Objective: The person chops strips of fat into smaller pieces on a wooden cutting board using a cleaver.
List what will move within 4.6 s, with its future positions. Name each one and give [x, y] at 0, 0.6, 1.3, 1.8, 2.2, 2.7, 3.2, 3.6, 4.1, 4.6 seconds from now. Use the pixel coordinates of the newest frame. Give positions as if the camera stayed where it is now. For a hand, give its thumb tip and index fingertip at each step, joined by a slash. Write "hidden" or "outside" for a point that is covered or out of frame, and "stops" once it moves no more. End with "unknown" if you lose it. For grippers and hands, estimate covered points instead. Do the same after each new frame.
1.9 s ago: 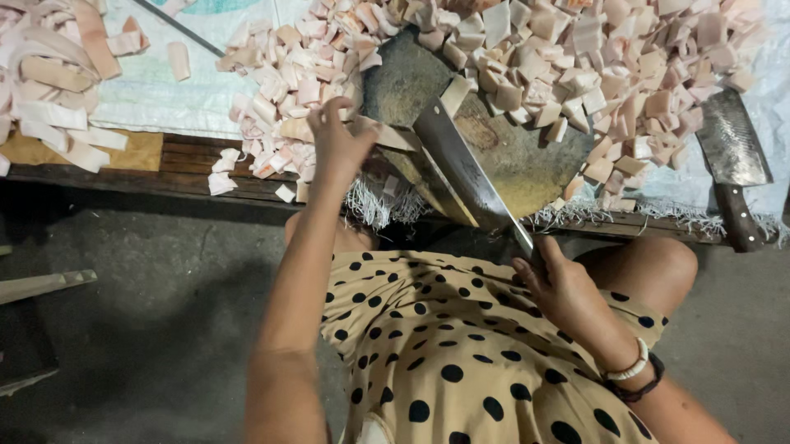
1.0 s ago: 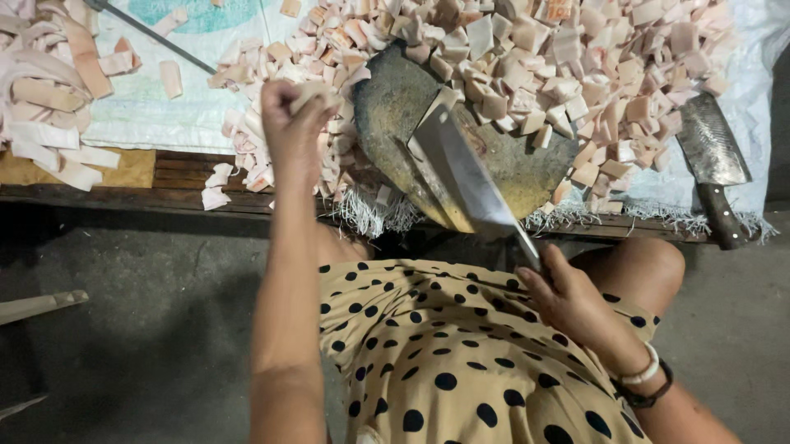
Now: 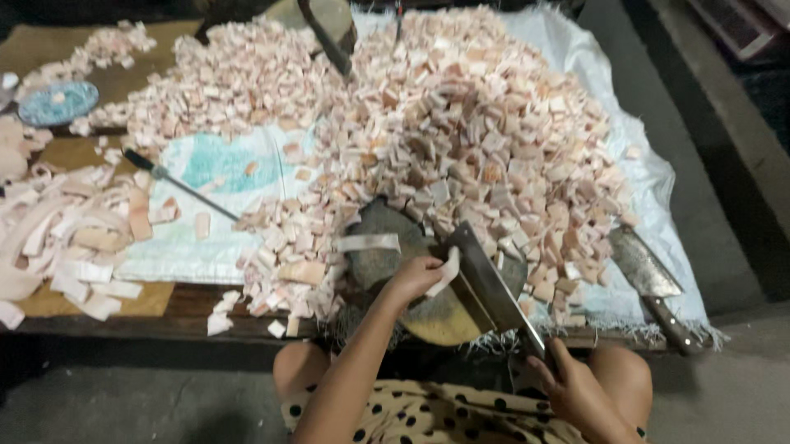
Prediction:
steel cleaver with dark handle: [491, 290] [507, 129] [503, 158] [511, 131] [477, 172] [501, 165] [510, 148] [524, 130] [507, 147] [492, 157]
curved white fat strip: [444, 271] [438, 154] [441, 151] [446, 148] [432, 150] hidden hidden hidden hidden hidden
flat white fat strip: [368, 243] [368, 243] [368, 243] [368, 243] [368, 243] [378, 118] [434, 126] [456, 151] [439, 157] [437, 159]
left hand: [440, 272]/[440, 265] [411, 155]/[412, 145] [424, 155]/[421, 146] [436, 148]/[427, 143] [425, 156]/[419, 147] [370, 120]/[379, 97] [435, 149]/[431, 139] [441, 159]/[429, 140] [427, 170]/[423, 159] [427, 169]/[419, 160]
right hand: [532, 362]/[543, 353] [546, 243]/[566, 232] [537, 252]/[558, 248] [550, 250]/[572, 240] [528, 259]/[545, 249] [550, 262]/[571, 254] [550, 239]/[570, 231] [557, 242]/[581, 232] [549, 247]/[570, 244] [538, 252]/[558, 245]

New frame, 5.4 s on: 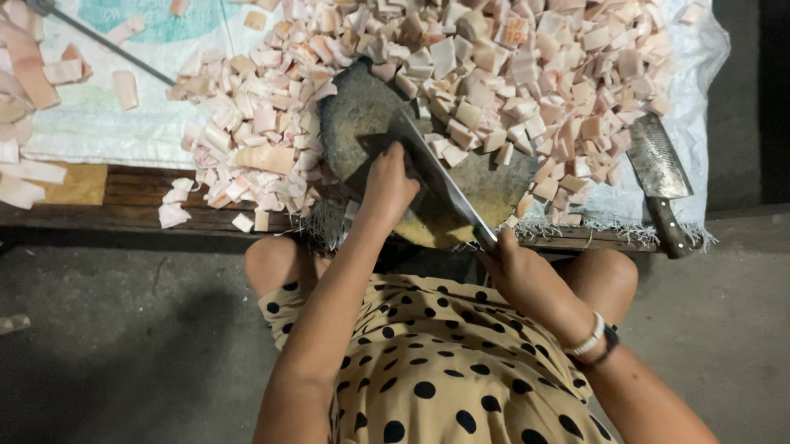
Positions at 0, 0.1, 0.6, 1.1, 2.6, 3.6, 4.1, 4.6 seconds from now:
steel cleaver with dark handle: [438, 176] [432, 166] [423, 160] [563, 77] [461, 183] [445, 172] [573, 52] [607, 76]
left hand: [413, 180]/[403, 160] [410, 178]/[399, 159] [418, 183]/[408, 174] [444, 90]/[444, 71] [406, 170]/[392, 148] [436, 204]/[430, 193] [502, 192]/[509, 146] [462, 80]/[481, 62]
right hand: [484, 259]/[503, 247] [481, 248]/[499, 238] [474, 233]/[484, 223] [559, 198]/[569, 198] [517, 265]/[532, 251] [500, 243]/[508, 228] [583, 188]/[597, 174] [598, 186]/[609, 176]

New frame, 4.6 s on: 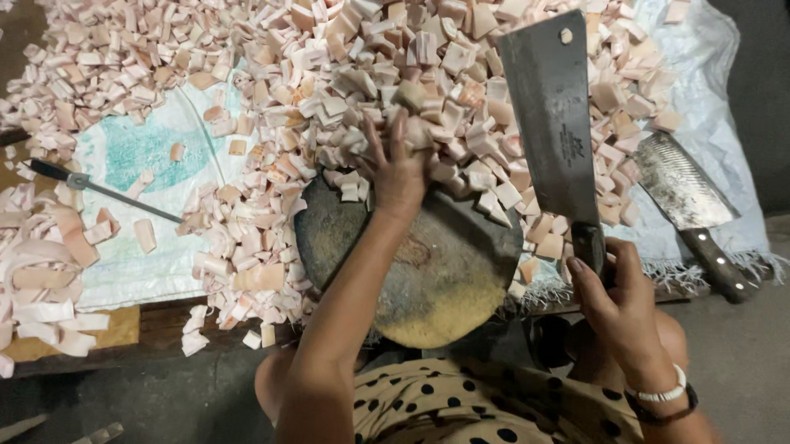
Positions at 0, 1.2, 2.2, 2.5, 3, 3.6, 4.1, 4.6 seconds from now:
steel cleaver with dark handle: [559, 142] [561, 147] [290, 45] [261, 68] [450, 205] [448, 213] [459, 242] [448, 260]
short pale fat piece: hidden hidden hidden [246, 145] [406, 228] [418, 235] hidden hidden
wide peach-colored fat strip: [259, 277] [259, 277] [259, 277] [259, 277] [259, 277] [259, 277] [259, 277] [250, 249]
left hand: [423, 161]/[437, 141] [338, 37]/[340, 6] [241, 120]/[246, 124] [244, 156]/[242, 137] [402, 235]/[401, 227] [361, 270]/[365, 256] [409, 256]/[408, 247] [264, 236]/[246, 246]
right hand: [574, 265]/[588, 248] [573, 266]/[590, 252] [326, 112]/[340, 95] [307, 137]/[315, 117] [501, 313]/[509, 303] [520, 345]/[538, 333] [528, 341]/[552, 332] [522, 342]/[534, 311]

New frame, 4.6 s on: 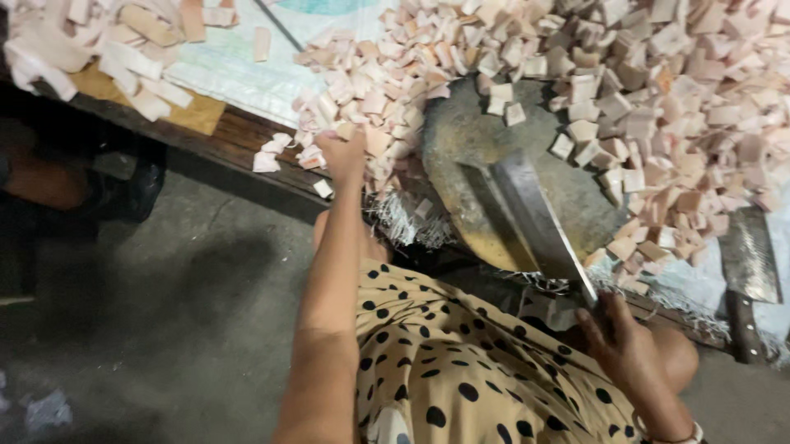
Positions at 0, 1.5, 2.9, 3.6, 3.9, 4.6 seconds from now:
steel cleaver with dark handle: [541, 224] [611, 182] [598, 208] [619, 180] [585, 201] [588, 188]
wide peach-colored fat strip: [346, 132] [523, 198] [540, 188] [559, 186] [546, 180] [546, 180]
left hand: [358, 129]/[331, 130] [507, 214]/[505, 193] [535, 199]/[537, 164] [549, 201]/[550, 180] [538, 183]/[532, 167] [417, 122]/[428, 105]
right hand: [583, 314]/[598, 295] [607, 308]/[635, 303] [617, 307]/[642, 299] [623, 295]/[651, 290] [598, 296]/[625, 296] [603, 295]/[628, 285]

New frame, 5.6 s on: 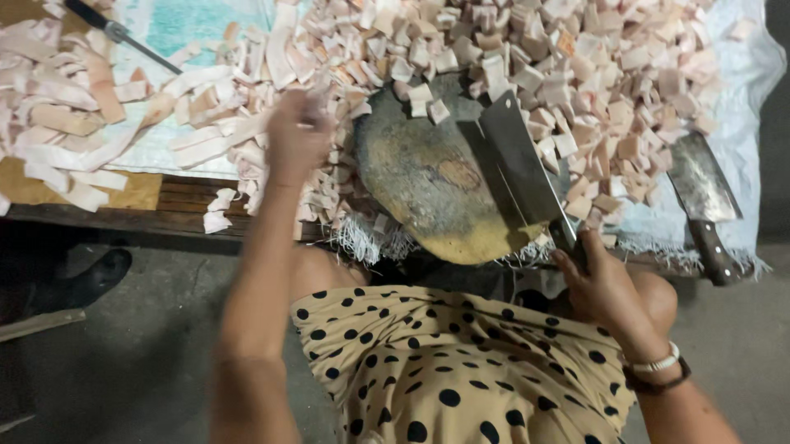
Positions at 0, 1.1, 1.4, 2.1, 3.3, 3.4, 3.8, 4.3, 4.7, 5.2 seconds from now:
steel cleaver with dark handle: [525, 166] [500, 181] [525, 143] [537, 138] [529, 138] [507, 153] [523, 142] [497, 181] [511, 144] [539, 143]
long pale pink fat strip: [309, 113] [437, 181] [444, 177] [453, 177] [462, 167] [461, 169] [464, 167] [449, 178] [452, 172] [457, 172]
left hand: [320, 115]/[320, 108] [408, 215]/[411, 179] [414, 207]/[417, 173] [429, 206]/[427, 169] [450, 185]/[444, 160] [448, 193]/[436, 168] [455, 191]/[444, 163] [446, 197]/[434, 170] [447, 187]/[436, 161] [446, 184]/[440, 161]
right hand: [555, 253]/[574, 245] [544, 267]/[566, 249] [554, 258]/[578, 242] [561, 261]/[586, 257] [556, 258]/[582, 248] [540, 265]/[563, 262] [559, 262]/[581, 250] [539, 267]/[558, 255] [548, 261]/[576, 246] [566, 239]/[590, 226]

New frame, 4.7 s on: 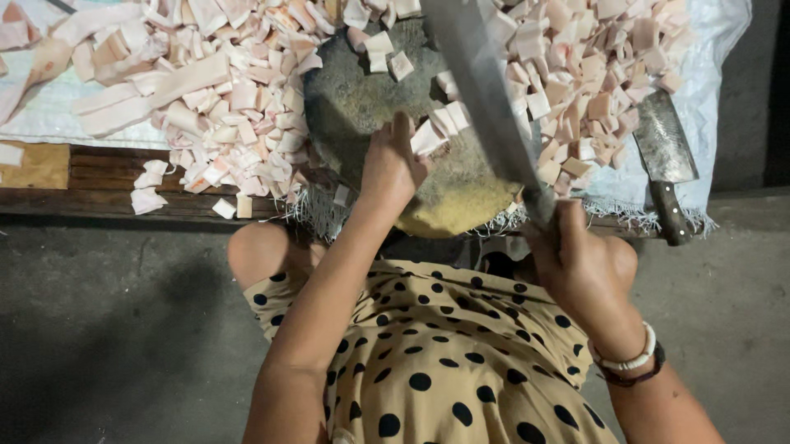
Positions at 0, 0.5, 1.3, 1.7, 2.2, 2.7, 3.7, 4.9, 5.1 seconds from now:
steel cleaver with dark handle: [491, 105] [521, 104] [485, 121] [506, 107] [500, 106] [458, 159] [500, 122] [550, 128] [533, 132]
pale fat strip: hidden hidden hidden hidden hidden hidden [222, 67] [396, 166] [411, 141]
left hand: [423, 154]/[410, 125] [422, 150]/[414, 125] [424, 159]/[409, 133] [421, 165]/[414, 146] [437, 143]/[414, 123] [422, 157]/[418, 138] [222, 79]/[215, 77] [448, 149]/[467, 117] [414, 157]/[398, 118]
right hand: [529, 232]/[558, 216] [547, 207]/[571, 194] [523, 239]/[547, 226] [534, 231]/[559, 213] [526, 231]/[552, 215] [501, 254]/[522, 238] [531, 226]/[550, 211] [566, 246]/[570, 245] [556, 246]/[562, 248]

